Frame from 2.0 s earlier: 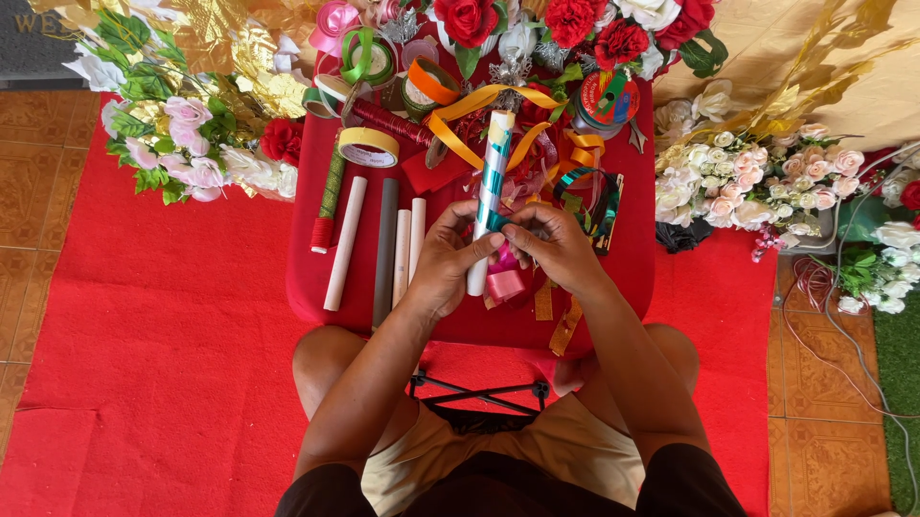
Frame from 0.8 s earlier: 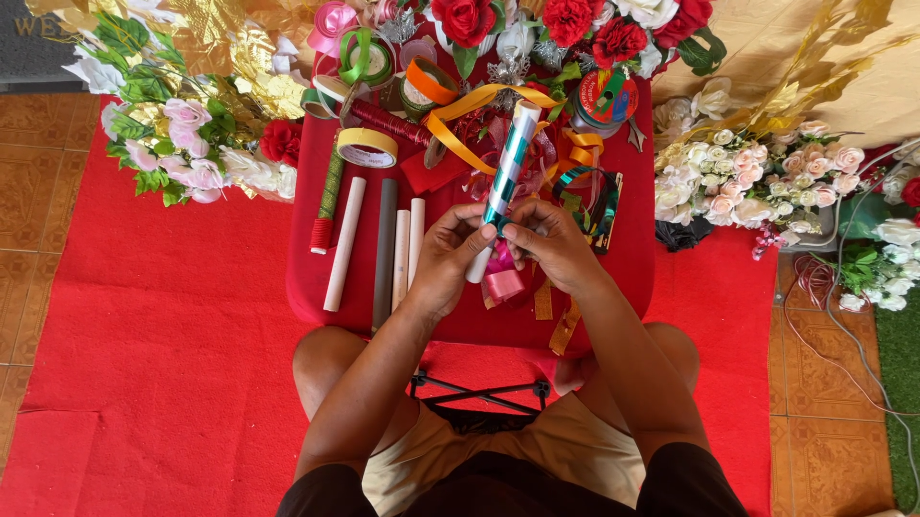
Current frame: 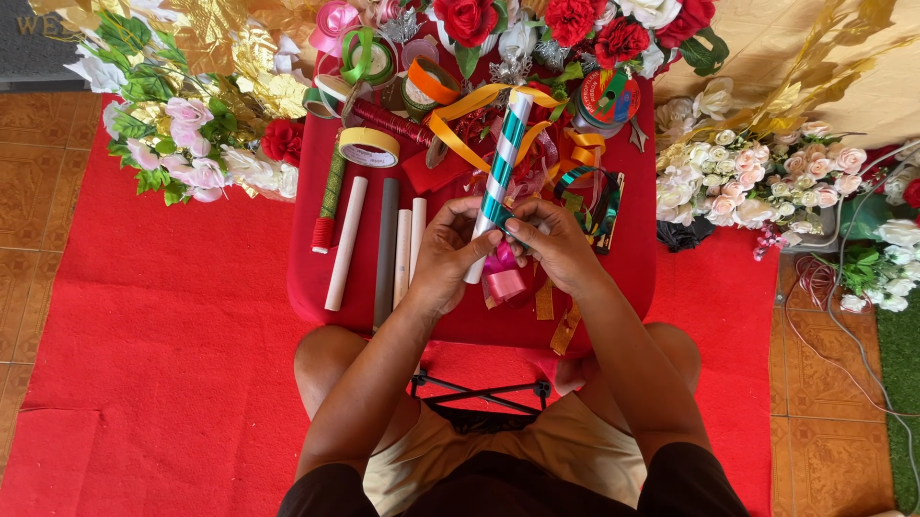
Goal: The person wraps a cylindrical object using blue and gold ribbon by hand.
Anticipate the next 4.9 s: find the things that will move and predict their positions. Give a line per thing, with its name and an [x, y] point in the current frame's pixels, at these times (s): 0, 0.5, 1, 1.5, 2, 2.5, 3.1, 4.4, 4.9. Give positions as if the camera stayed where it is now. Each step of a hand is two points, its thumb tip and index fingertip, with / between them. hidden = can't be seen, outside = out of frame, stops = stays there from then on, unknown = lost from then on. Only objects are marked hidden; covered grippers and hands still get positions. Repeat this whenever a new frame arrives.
white tube wrapped with teal metallic ribbon: [496, 187] [497, 183] [496, 181] [492, 173] [490, 168] [490, 168] [493, 166] [516, 188] [522, 191]
left hand: [499, 232]/[484, 200] [491, 224]/[483, 198] [480, 221]/[476, 195] [480, 220]/[471, 191] [477, 215]/[464, 191] [475, 213]/[464, 191] [475, 216]/[468, 177] [459, 219]/[483, 187] [464, 218]/[482, 192]

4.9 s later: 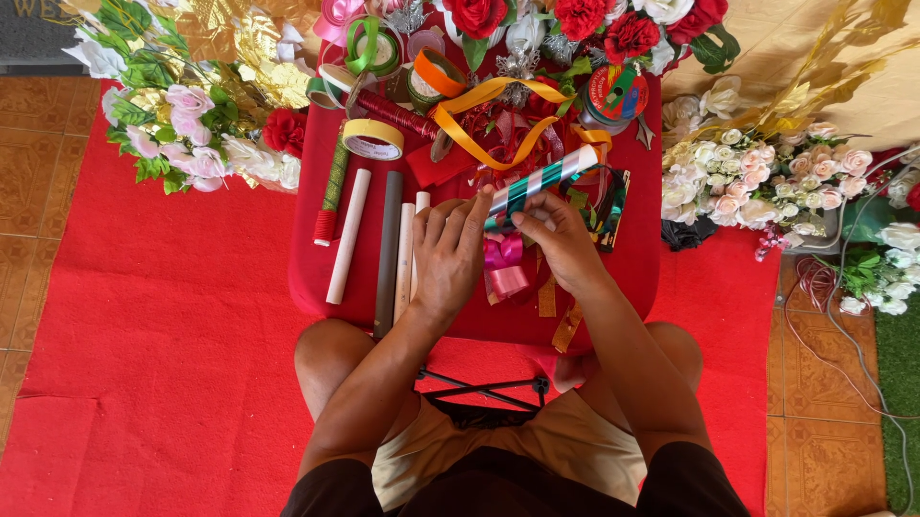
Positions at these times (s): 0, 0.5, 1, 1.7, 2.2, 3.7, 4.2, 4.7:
left hand: [470, 213]/[490, 187] [502, 228]/[494, 201] [491, 220]/[513, 223] [518, 249]/[510, 206] [506, 235]/[498, 204] [496, 226]/[509, 204] stops
right hand: [510, 218]/[515, 213] [520, 214]/[529, 214] [538, 221]/[549, 216] [537, 219]/[542, 213] [539, 206]/[542, 203] [536, 216]/[540, 209] [540, 215]/[543, 208] [545, 215]/[547, 209]

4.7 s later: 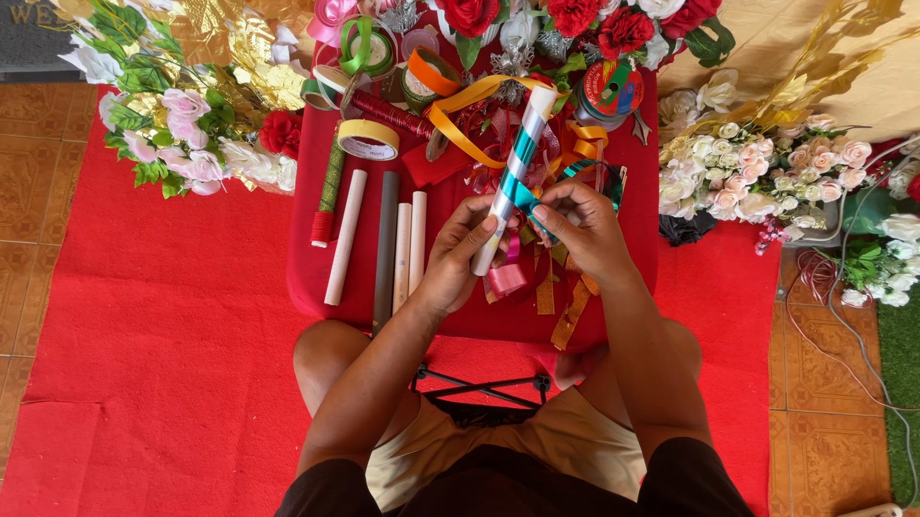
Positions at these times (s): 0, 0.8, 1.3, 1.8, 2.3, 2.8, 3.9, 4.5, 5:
white tube wrapped with teal metallic ribbon: [512, 181] [511, 182] [516, 185] [519, 183] [519, 183] [522, 184] [529, 182] [549, 164] [536, 160]
left hand: [492, 222]/[501, 200] [492, 222]/[500, 201] [506, 233]/[504, 208] [505, 230]/[507, 204] [503, 227]/[505, 203] [506, 230]/[507, 206] [498, 218]/[518, 209] [524, 244]/[515, 211] [518, 245]/[518, 214]
right hand: [540, 212]/[542, 206] [532, 209]/[534, 204] [527, 209]/[530, 204] [531, 209]/[534, 203] [534, 210]/[537, 204] [530, 210]/[534, 206] [532, 209]/[540, 204] [544, 196]/[556, 192] [542, 210]/[553, 194]

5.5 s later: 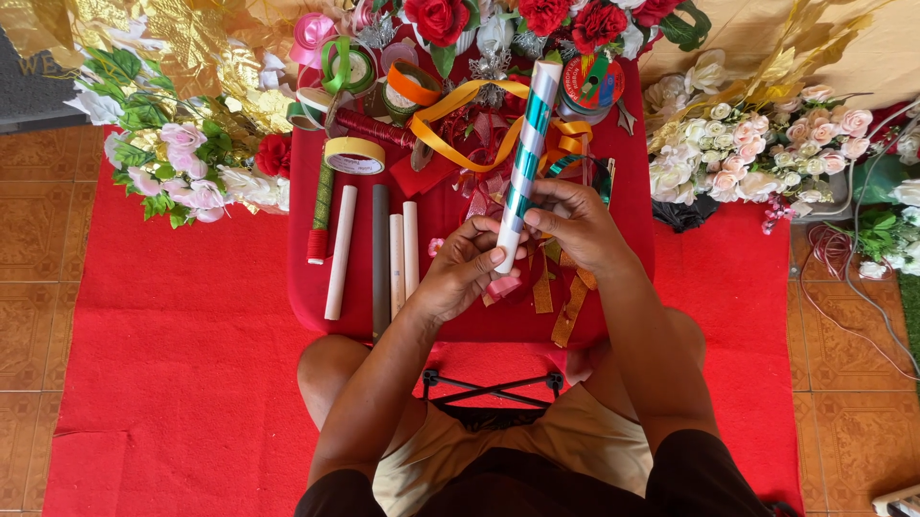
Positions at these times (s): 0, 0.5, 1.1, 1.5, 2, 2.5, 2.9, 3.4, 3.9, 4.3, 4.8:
left hand: [503, 253]/[504, 227] [503, 243]/[503, 220] [498, 245]/[508, 227] [496, 245]/[512, 233] [493, 242]/[521, 235] [516, 245]/[490, 203] [505, 235]/[498, 197] [508, 239]/[501, 195] [497, 239]/[498, 198] [487, 248]/[499, 209] [482, 246]/[503, 209]
right hand: [519, 219]/[516, 194] [518, 209]/[519, 186] [521, 211]/[526, 184] [521, 215]/[528, 185] [513, 219]/[516, 172] [512, 209]/[522, 165] [500, 215]/[519, 172] [500, 222]/[520, 178] [502, 228]/[516, 176] [501, 240]/[499, 197] [488, 241]/[478, 196]

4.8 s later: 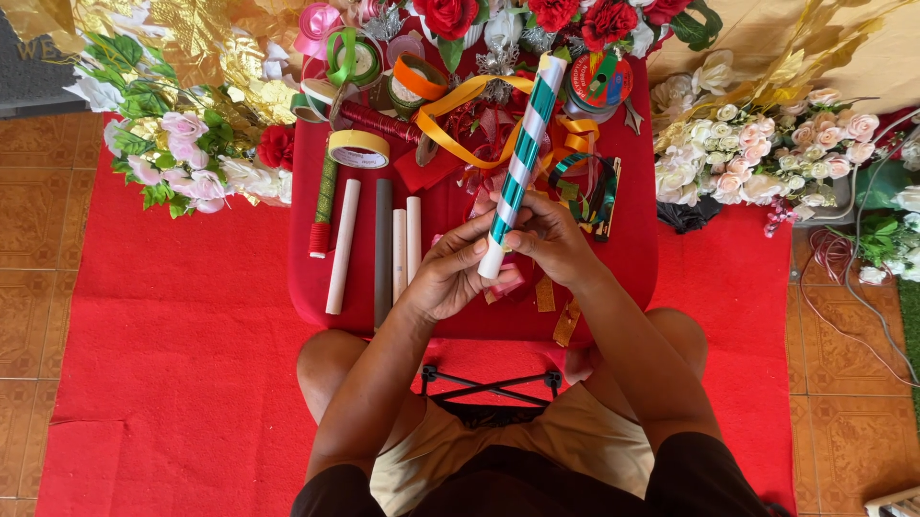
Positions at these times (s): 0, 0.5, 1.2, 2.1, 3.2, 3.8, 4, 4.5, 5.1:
white tube wrapped with teal metallic ribbon: [520, 167] [524, 163] [519, 154] [436, 188] [435, 186] [459, 205] [498, 236] [518, 325] [492, 342]
left hand: [487, 243]/[508, 205] [489, 242]/[509, 204] [475, 216]/[459, 185] [451, 200]/[444, 182] [453, 206]/[447, 184] [473, 227]/[458, 212] [462, 239]/[481, 236] [471, 302]/[492, 279] [471, 308]/[465, 290]
right hand: [493, 238]/[484, 192] [503, 233]/[497, 190] [505, 224]/[500, 186] [489, 226]/[489, 187] [501, 217]/[489, 194] [501, 282]/[489, 257] [524, 309]/[505, 293] [521, 383]/[510, 363] [503, 392]/[505, 365]

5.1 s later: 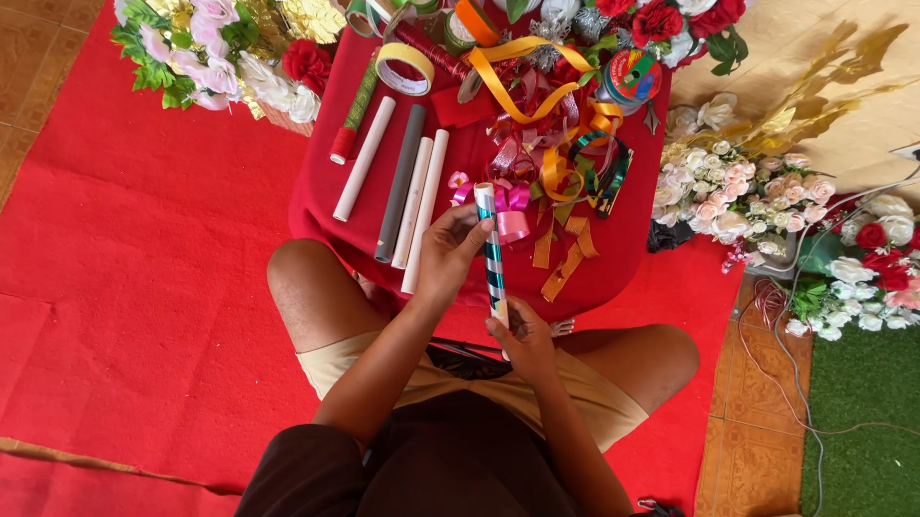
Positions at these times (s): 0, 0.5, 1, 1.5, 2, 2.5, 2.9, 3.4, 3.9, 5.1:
white tube wrapped with teal metallic ribbon: [494, 269] [499, 266] [485, 256] [432, 233] [428, 229] [420, 233] [425, 238] [431, 250] stops
small olive-gold ribbon curl: hidden [537, 187] [537, 187] [537, 187] [542, 193] [546, 200] [529, 252] [524, 266] stops
left hand: [492, 222]/[487, 208] [483, 232]/[482, 208] [491, 278]/[507, 257] [440, 256]/[447, 239] [437, 249]/[444, 231] [436, 253]/[444, 229] [451, 255]/[452, 229] [458, 263]/[456, 240] [461, 267]/[457, 244] [462, 268]/[461, 248]
right hand: [489, 322]/[495, 300] [497, 326]/[499, 305] [494, 318]/[480, 307] [523, 284]/[518, 270] [547, 210]/[541, 200] [558, 216]/[557, 198] [530, 274]/[535, 259] [531, 284]/[530, 275] stops

